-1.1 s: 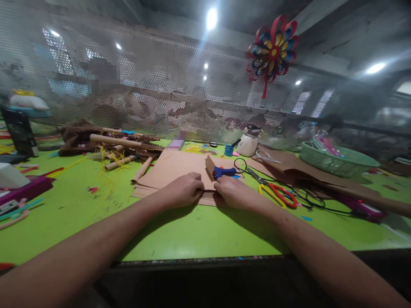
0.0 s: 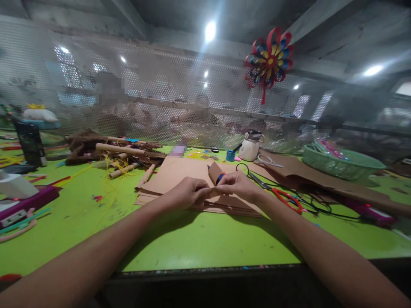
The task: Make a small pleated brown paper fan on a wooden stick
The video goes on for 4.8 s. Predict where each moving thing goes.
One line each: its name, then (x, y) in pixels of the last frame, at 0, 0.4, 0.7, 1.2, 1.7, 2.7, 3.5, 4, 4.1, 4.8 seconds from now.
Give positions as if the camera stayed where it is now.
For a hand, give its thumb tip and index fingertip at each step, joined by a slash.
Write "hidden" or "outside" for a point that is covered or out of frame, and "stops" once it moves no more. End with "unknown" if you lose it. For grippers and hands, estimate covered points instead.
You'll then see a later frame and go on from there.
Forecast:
small brown paper strip: (214, 178) (214, 179) (208, 185) (214, 187) (212, 185) (205, 185) (210, 184) (211, 187) (210, 186) (214, 183)
left hand: (212, 191)/(206, 201) (211, 193)/(203, 201) (209, 193)/(201, 200) (207, 192)/(195, 200) unknown
right hand: (217, 190)/(218, 192) (215, 191)/(217, 195) (218, 189)/(220, 194) (218, 191)/(228, 199) (225, 196)/(213, 193) (211, 197)/(212, 201) (216, 198)/(213, 202) (220, 199)/(220, 203) (222, 199)/(222, 203) (225, 202)/(228, 202)

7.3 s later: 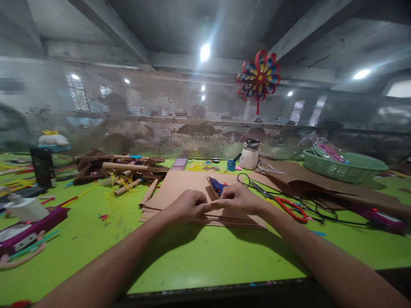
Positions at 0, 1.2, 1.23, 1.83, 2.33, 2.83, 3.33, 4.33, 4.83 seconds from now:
left hand: (216, 206)/(204, 214) (209, 199)/(199, 209) (209, 198)/(199, 208) (217, 212)/(220, 216) (213, 206)/(211, 209) (209, 209)/(209, 212) (215, 210)/(214, 214) (211, 211)/(209, 214) (207, 210)/(207, 214)
right hand: (218, 204)/(221, 207) (228, 183)/(227, 191) (229, 182)/(225, 188) (223, 201)/(222, 201) (218, 208)/(218, 212) (216, 211)/(216, 212) (216, 213)/(219, 216) (222, 213)/(225, 215) (227, 214)/(229, 214)

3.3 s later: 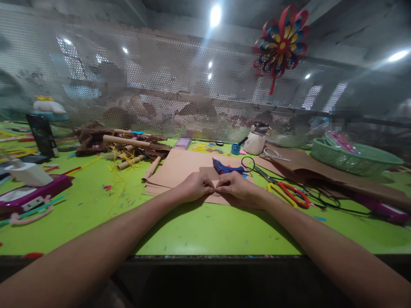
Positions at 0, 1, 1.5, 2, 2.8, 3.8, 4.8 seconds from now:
right hand: (217, 192)/(219, 195) (223, 192)/(225, 195) (228, 194)/(230, 194) (233, 191)/(236, 192) (220, 195)/(222, 193) (230, 194)/(231, 195) (229, 192)/(230, 195)

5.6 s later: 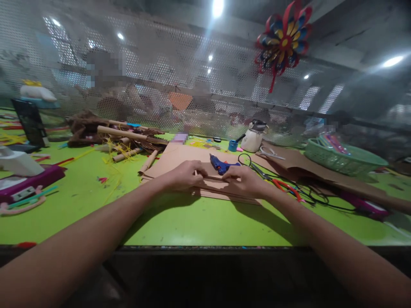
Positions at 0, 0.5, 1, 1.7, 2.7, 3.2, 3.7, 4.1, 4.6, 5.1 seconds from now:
small brown paper strip: (213, 175) (208, 171) (211, 168) (211, 169) (213, 171) (214, 166) (214, 168) (215, 166) (216, 162) (211, 162)
left hand: (202, 178)/(208, 180) (209, 179)/(212, 182) (210, 173)/(211, 180) (216, 175)/(214, 180) (207, 180)/(220, 175) (206, 175)/(217, 175) (213, 180)/(217, 182) (211, 177)/(213, 178) (207, 164)/(212, 167) (210, 170)/(211, 175)
right hand: (227, 181)/(223, 183) (222, 177)/(219, 178) (224, 171)/(219, 172) (217, 174)/(218, 174) (227, 169)/(220, 164) (227, 166)/(220, 163) (222, 168)/(218, 160) (225, 177)/(217, 158) (224, 167)/(222, 166) (210, 181)/(207, 178)

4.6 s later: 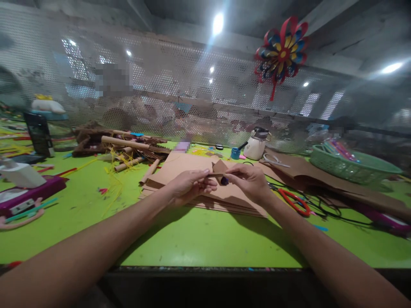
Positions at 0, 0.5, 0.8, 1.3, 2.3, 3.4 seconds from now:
left hand: (210, 174)/(215, 177) (213, 180)/(214, 186) (211, 187)/(208, 194) (213, 193)/(210, 196) (207, 184)/(203, 186) (206, 181)/(204, 183)
right hand: (228, 177)/(226, 176) (213, 192)/(211, 189) (220, 183)/(217, 177) (222, 186)/(216, 175) (224, 183)/(220, 182) (222, 182)/(223, 182)

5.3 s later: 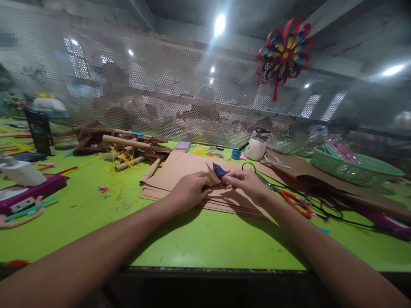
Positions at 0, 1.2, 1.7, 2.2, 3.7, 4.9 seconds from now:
right hand: (226, 179)/(224, 183) (217, 196)/(216, 197) (216, 196)/(215, 197) (218, 196)/(218, 200) (223, 198)/(223, 199) (222, 196)/(220, 197)

